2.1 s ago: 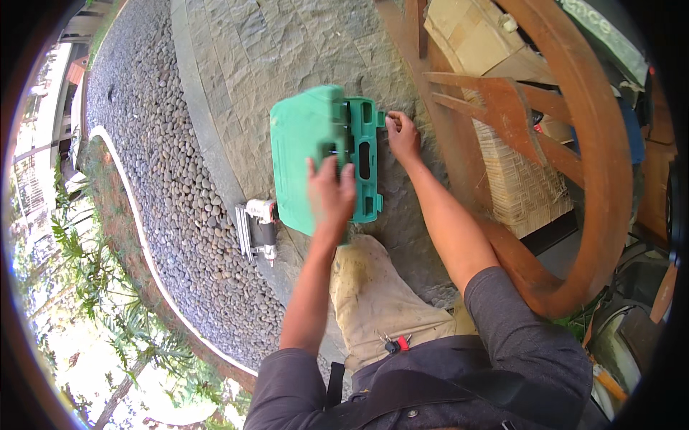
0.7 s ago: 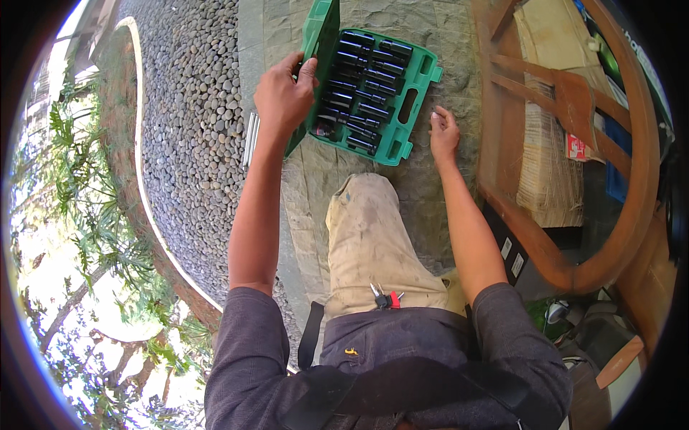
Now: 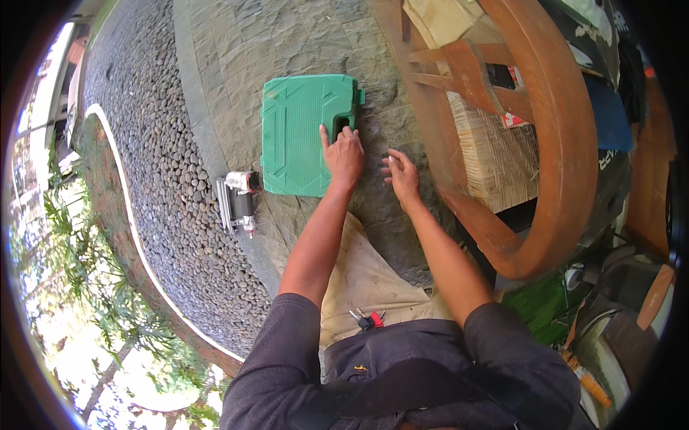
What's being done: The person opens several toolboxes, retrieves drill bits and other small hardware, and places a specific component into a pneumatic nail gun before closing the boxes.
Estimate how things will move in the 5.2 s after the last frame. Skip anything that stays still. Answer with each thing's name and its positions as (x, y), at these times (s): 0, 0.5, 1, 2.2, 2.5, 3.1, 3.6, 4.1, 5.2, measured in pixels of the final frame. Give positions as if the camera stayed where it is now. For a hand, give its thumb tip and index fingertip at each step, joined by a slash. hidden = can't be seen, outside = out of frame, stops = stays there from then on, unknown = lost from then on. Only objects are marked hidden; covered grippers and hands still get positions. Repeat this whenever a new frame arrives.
green plastic socket case: (310, 135) (312, 131) (310, 127) (305, 130) (317, 117) stops
black XAPR tool case: (608, 188) (608, 188) (608, 188) (608, 188) (608, 188) (610, 183) (600, 177) (592, 255) (592, 230)
left hand: (355, 131)/(349, 137) (359, 142)/(351, 142) (358, 145)/(353, 140) (350, 133)/(340, 135) (371, 203)/(364, 194) (604, 205)/(609, 194) (585, 205)/(588, 191) (551, 299)/(569, 280) (333, 127)/(321, 120)
right hand: (389, 158)/(387, 150) (353, 104)/(363, 100) (356, 108)/(362, 103) (356, 229)/(360, 206) (508, 270)/(513, 258) (597, 202)/(596, 194) (615, 185)/(608, 181) (596, 278)/(595, 267) (592, 268)/(582, 270)

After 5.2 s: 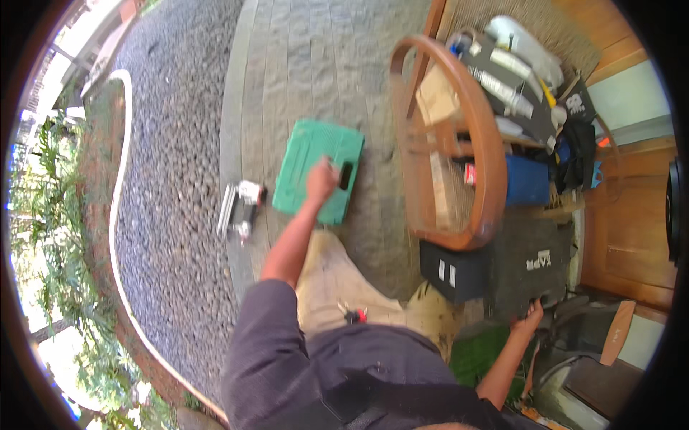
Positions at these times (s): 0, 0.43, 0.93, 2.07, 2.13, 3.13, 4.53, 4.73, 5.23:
green plastic socket case: (319, 170) (305, 178) (348, 214) (533, 192) (537, 194) (535, 199) (515, 199) stops
black XAPR tool case: (530, 263) (497, 270) (497, 261) (501, 283) (501, 283) (481, 307) (444, 308) (374, 259) (314, 228)
left hand: (332, 176)/(324, 169) (336, 187)/(330, 185) (325, 165)/(307, 210) (537, 222)/(531, 215) (536, 227)/(530, 220) (533, 178)/(535, 160) (386, 287)/(393, 277) (329, 228)/(341, 241) (303, 211)/(291, 194)
right hand: (536, 298)/(527, 302) (511, 303)/(507, 301) (521, 287)/(515, 290) (522, 307)/(513, 312) (521, 309)/(512, 314) (500, 336)/(493, 342) (473, 329)/(476, 313) (404, 254)/(403, 262) (356, 243)/(349, 249)

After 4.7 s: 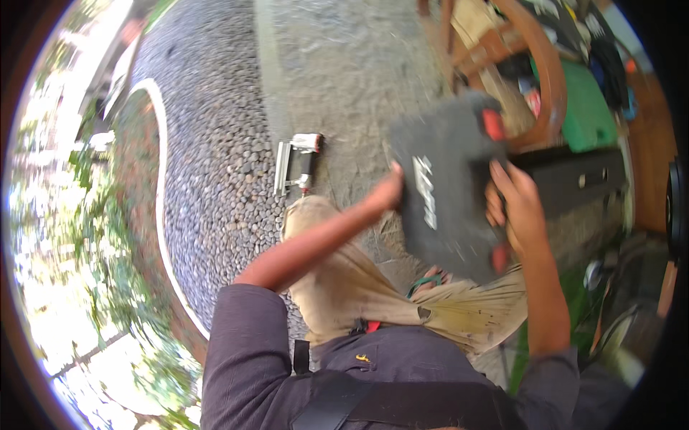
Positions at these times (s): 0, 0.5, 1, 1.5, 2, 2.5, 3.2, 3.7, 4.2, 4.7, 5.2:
black XAPR tool case: (450, 188) (378, 170) (382, 164) (384, 169) (383, 167) (381, 166) (383, 168) (387, 171) (390, 173) (381, 172) (384, 178)
left hand: (397, 159)/(409, 177) (363, 152)/(347, 136) (409, 206)/(419, 184) (401, 207)/(408, 182) (400, 209)/(405, 186) (403, 200)/(405, 177) (405, 197)/(398, 187) (410, 194)/(400, 186) (396, 190)/(387, 183) (408, 205)/(399, 192) (370, 160)/(369, 146)
right hand: (492, 165)/(491, 177) (424, 180)/(417, 188) (429, 163)/(426, 167) (426, 157)/(420, 164) (425, 156)/(421, 162) (422, 157)/(422, 161) (406, 208)/(405, 209) (383, 221)/(387, 219) (405, 216)/(407, 213) (387, 226)/(391, 216) (410, 213)/(419, 207)

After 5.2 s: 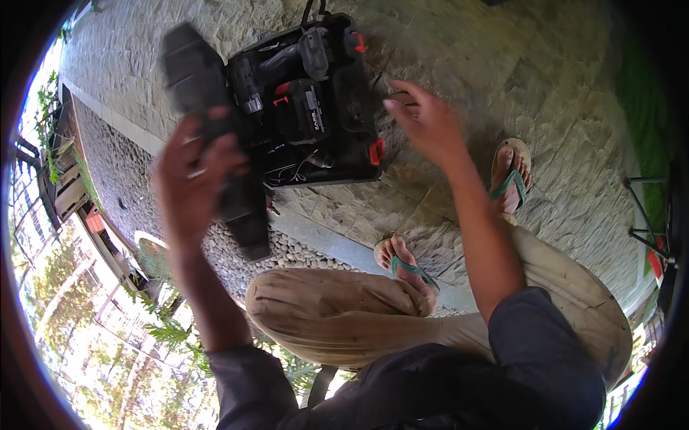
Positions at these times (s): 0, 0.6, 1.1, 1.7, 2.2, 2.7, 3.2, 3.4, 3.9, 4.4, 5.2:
black XAPR tool case: (285, 118) (317, 112) (287, 135) stops
set of drill bits in a holder: hidden (279, 142) (279, 142) (292, 183) (287, 216) (292, 218) (297, 217) (296, 220) (297, 226) (300, 228) (325, 222)
left hand: (224, 139)/(218, 119) (160, 105)/(158, 95) (207, 153)/(197, 138) (278, 197)/(290, 173) (288, 223)/(286, 199) (293, 222)/(298, 202) (296, 223)/(300, 203) (297, 223)/(301, 203) (297, 226)/(304, 207) (298, 222)/(311, 213) (335, 225)/(335, 219)
right hand: (393, 105)/(397, 83) (443, 102)/(466, 81) (313, 127)/(306, 108) (281, 164)/(286, 152) (275, 199)/(275, 184) (271, 193)/(272, 183) (283, 190)/(293, 190) (284, 197)/(292, 194) (288, 203)/(295, 201) (292, 204)/(301, 203) (334, 219)/(340, 209)

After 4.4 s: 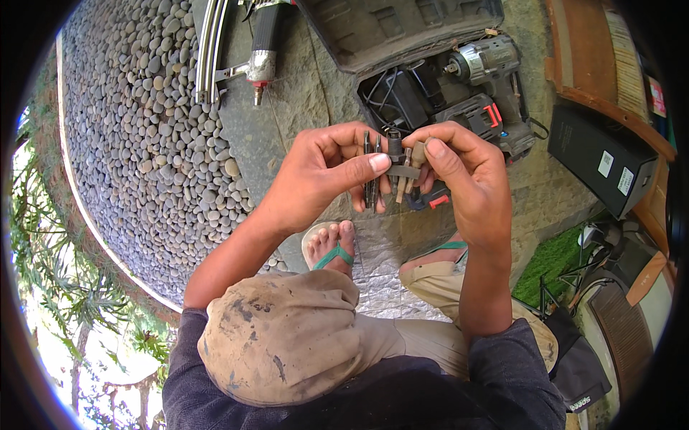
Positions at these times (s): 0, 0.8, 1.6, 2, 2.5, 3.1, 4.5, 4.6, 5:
silver pneumatic nail gun: (249, 41) (249, 41) (249, 41) (249, 41) (249, 41) (249, 41) (211, 148) (212, 151) (218, 154)
set of drill bits in a holder: (394, 169) (366, 174) (319, 148) (335, 155) (361, 167) (364, 154) (331, 207) (327, 207) (333, 202)
left hand: (386, 157)/(390, 157) (356, 182)/(352, 174) (309, 148)/(303, 145) (325, 148)/(328, 150) (354, 163)/(357, 162) (295, 86)/(283, 80) (291, 204)/(263, 172) (295, 205)/(267, 177) (306, 208)/(273, 183)
right hand: (429, 141)/(408, 142) (370, 177)/(376, 171) (435, 119)/(450, 93) (452, 99)/(458, 81) (367, 163)/(365, 150) (359, 152)/(366, 133) (321, 219)/(333, 154) (321, 217)/(330, 155) (322, 225)/(343, 155)

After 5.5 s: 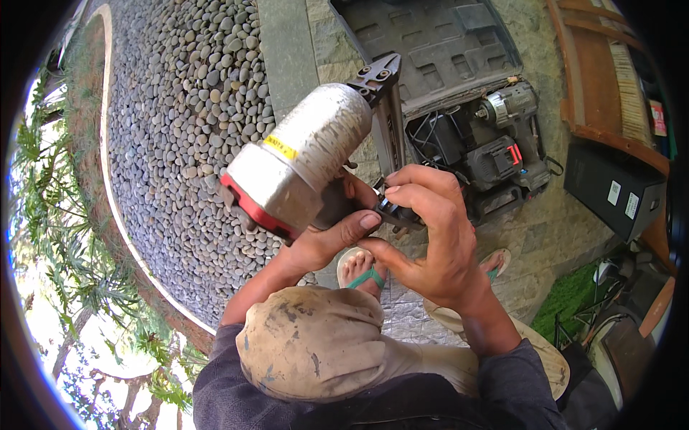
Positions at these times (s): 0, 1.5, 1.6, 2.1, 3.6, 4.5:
silver pneumatic nail gun: (315, 153) (386, 216) (385, 214) (393, 225) (330, 96) (330, 96)
set of drill bits in a holder: (396, 210) (508, 202) (507, 199) (507, 191) hidden hidden
left hand: (375, 216)/(355, 197) (377, 236)/(359, 221) (377, 237)/(359, 221) (384, 240)/(370, 221) (299, 31)/(281, 37) outside
right hand: (371, 238)/(392, 191) (552, 222)/(492, 172) (551, 221)/(492, 170) (542, 213)/(490, 162) (486, 131)/(487, 108) (495, 192)/(494, 190)

